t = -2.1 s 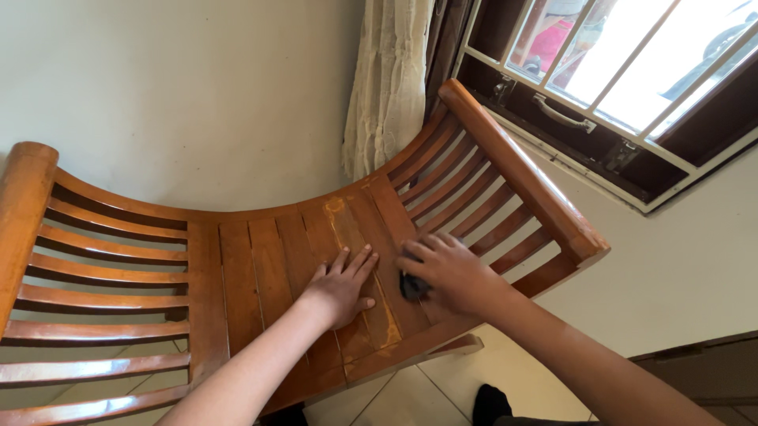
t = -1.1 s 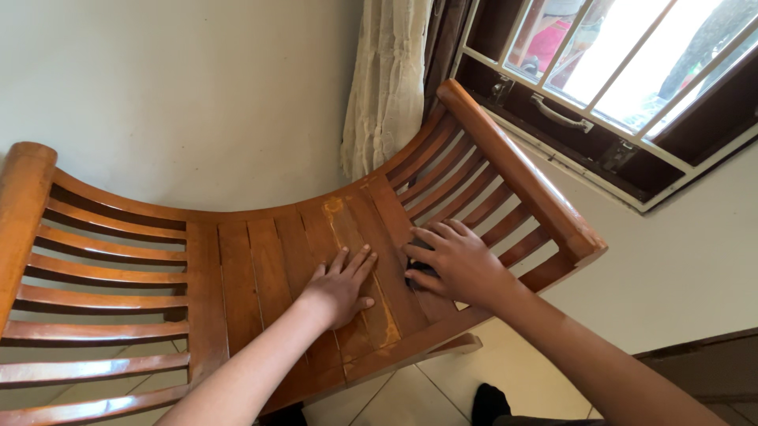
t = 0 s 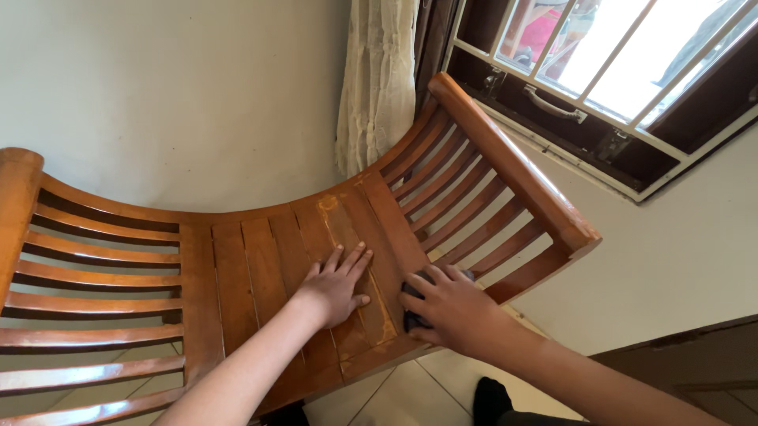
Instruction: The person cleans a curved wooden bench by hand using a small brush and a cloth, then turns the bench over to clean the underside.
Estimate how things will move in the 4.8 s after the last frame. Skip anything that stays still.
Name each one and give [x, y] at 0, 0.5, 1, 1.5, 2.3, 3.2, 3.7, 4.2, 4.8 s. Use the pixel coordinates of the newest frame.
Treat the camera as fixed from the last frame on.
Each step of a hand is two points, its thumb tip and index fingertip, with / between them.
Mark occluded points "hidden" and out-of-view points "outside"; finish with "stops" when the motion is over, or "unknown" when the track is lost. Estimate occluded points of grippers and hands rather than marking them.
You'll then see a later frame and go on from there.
small black brush: [418, 310] [416, 268] [444, 315] [412, 285] [413, 273] [415, 298] [435, 259] [442, 310] [420, 308]
left hand: [367, 298]/[368, 250] [368, 300]/[368, 250] [368, 298]/[368, 251] [367, 299]/[367, 250] [392, 345]/[385, 260] [389, 360]/[399, 283] [390, 357]/[392, 264] [386, 358]/[383, 261] [383, 358]/[382, 261]
right hand: [416, 333]/[409, 298] [413, 281]/[405, 245] [454, 335]/[425, 300] [411, 303]/[396, 268] [416, 286]/[399, 251] [417, 313]/[401, 282] [442, 275]/[425, 241] [452, 323]/[419, 291] [429, 322]/[404, 287]

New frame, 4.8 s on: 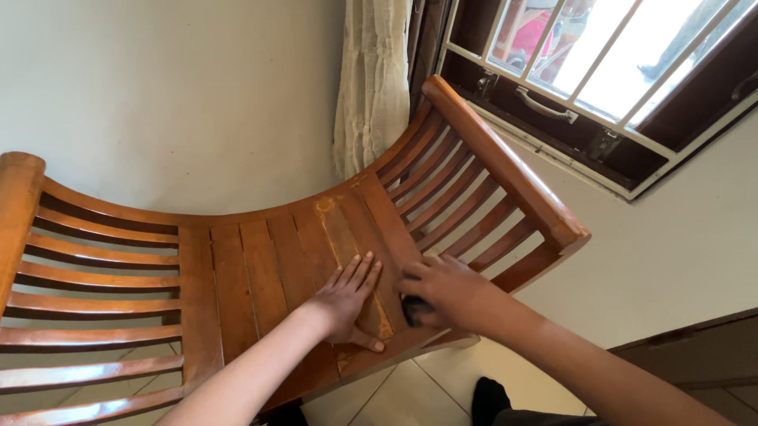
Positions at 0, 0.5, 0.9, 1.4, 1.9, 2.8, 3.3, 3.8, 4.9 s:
small black brush: [417, 308] [441, 273] [426, 325] [421, 283] [435, 293] [441, 267] [429, 316] [422, 278] [425, 313]
right hand: [426, 322]/[400, 288] [449, 284]/[427, 251] [439, 340]/[404, 307] [428, 299]/[405, 263] [444, 309]/[419, 270] [450, 278]/[429, 247] [444, 329]/[409, 302] [435, 291]/[406, 260] [436, 323]/[407, 299]

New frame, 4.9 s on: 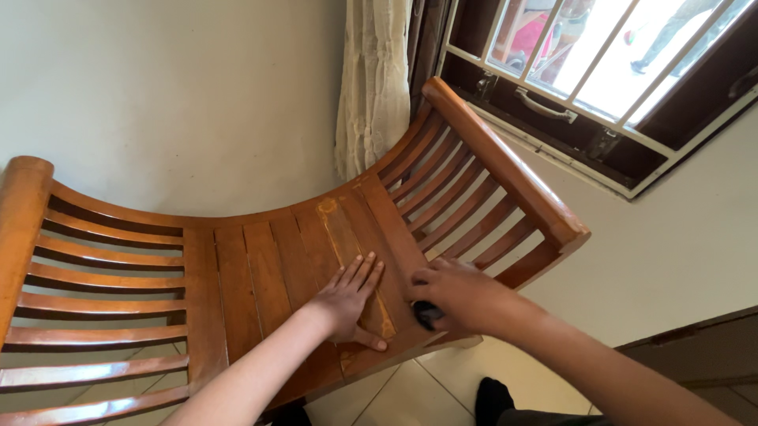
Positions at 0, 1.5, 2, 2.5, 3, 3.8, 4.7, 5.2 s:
small black brush: [428, 312] [425, 290] [425, 289] [425, 285] [437, 290] [442, 288] [435, 287] [438, 314]
right hand: [439, 322]/[410, 299] [431, 304]/[407, 276] [432, 304]/[406, 270] [430, 298]/[408, 266] [448, 304]/[418, 272] [453, 299]/[424, 269] [445, 298]/[417, 269] [453, 332]/[414, 304]

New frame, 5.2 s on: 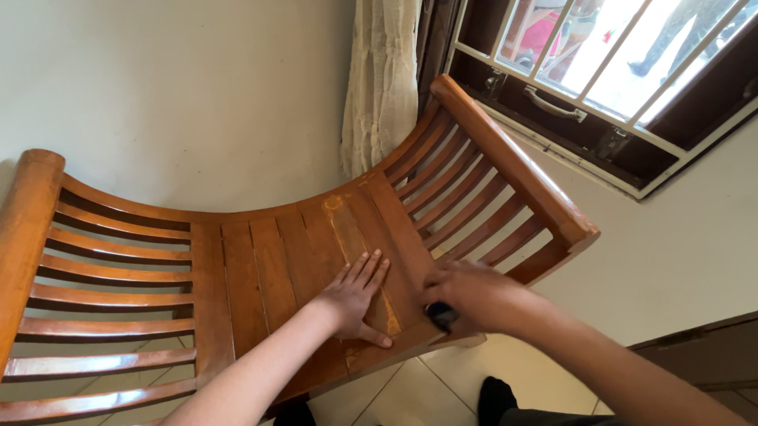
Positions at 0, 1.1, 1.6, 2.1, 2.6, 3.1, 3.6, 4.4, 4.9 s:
small black brush: [442, 314] [445, 282] [451, 292] [436, 304] [434, 287] [454, 287] [436, 307] [424, 306] [436, 272]
right hand: [457, 332]/[418, 302] [453, 295]/[426, 264] [462, 307]/[430, 273] [446, 316]/[416, 287] [445, 298]/[416, 271] [464, 301]/[437, 274] [448, 320]/[417, 292] [436, 317]/[406, 288] [448, 284]/[420, 253]

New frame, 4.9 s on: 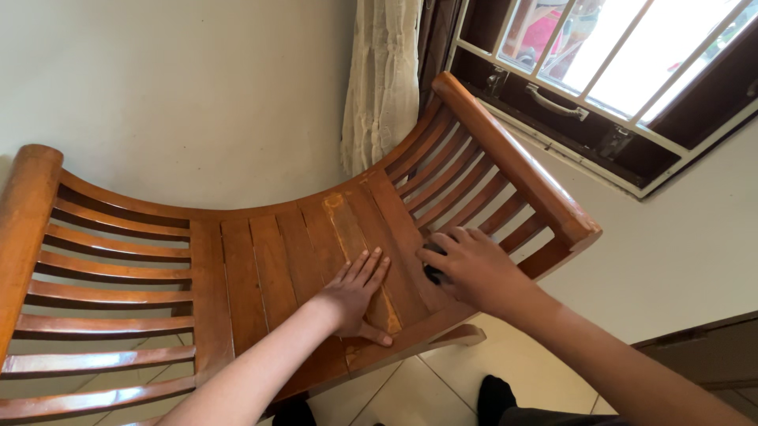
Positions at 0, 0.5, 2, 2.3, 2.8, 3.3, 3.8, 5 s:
small black brush: [435, 271] [440, 292] [441, 294] [430, 273] [452, 274] [434, 301] [417, 253] [416, 224]
left hand: [389, 352]/[387, 258] [390, 351]/[388, 257] [389, 352]/[386, 258] [388, 351]/[386, 257] [389, 351]/[387, 257] [388, 352]/[385, 257] [387, 352]/[385, 257] [388, 275]/[378, 235]
right hand: [447, 284]/[418, 253] [449, 309]/[423, 273] [455, 310]/[422, 276] [438, 285]/[415, 254] [460, 289]/[433, 257] [450, 312]/[415, 282] [431, 270]/[399, 235] [422, 240]/[402, 207]

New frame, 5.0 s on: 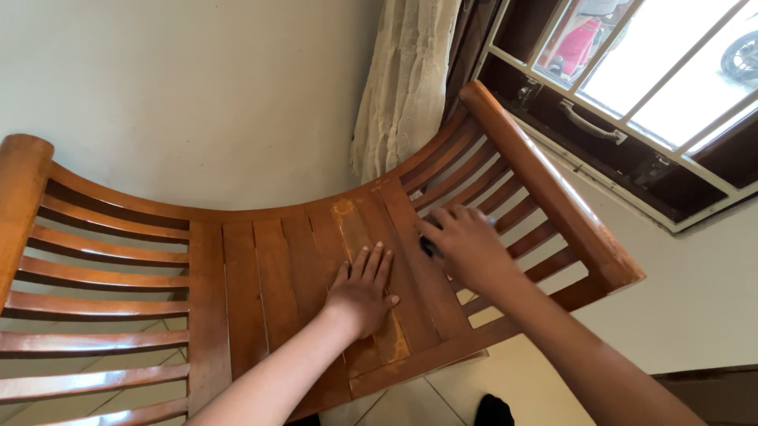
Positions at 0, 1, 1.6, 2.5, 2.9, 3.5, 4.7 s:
small black brush: [431, 244] [429, 304] [444, 328] [463, 296] [459, 342] [443, 360] [432, 318]
right hand: [437, 261]/[418, 225] [444, 320]/[409, 285] [462, 342]/[418, 309] [477, 309]/[450, 282] [473, 356]/[437, 328] [459, 374]/[422, 342] [443, 331]/[412, 296]

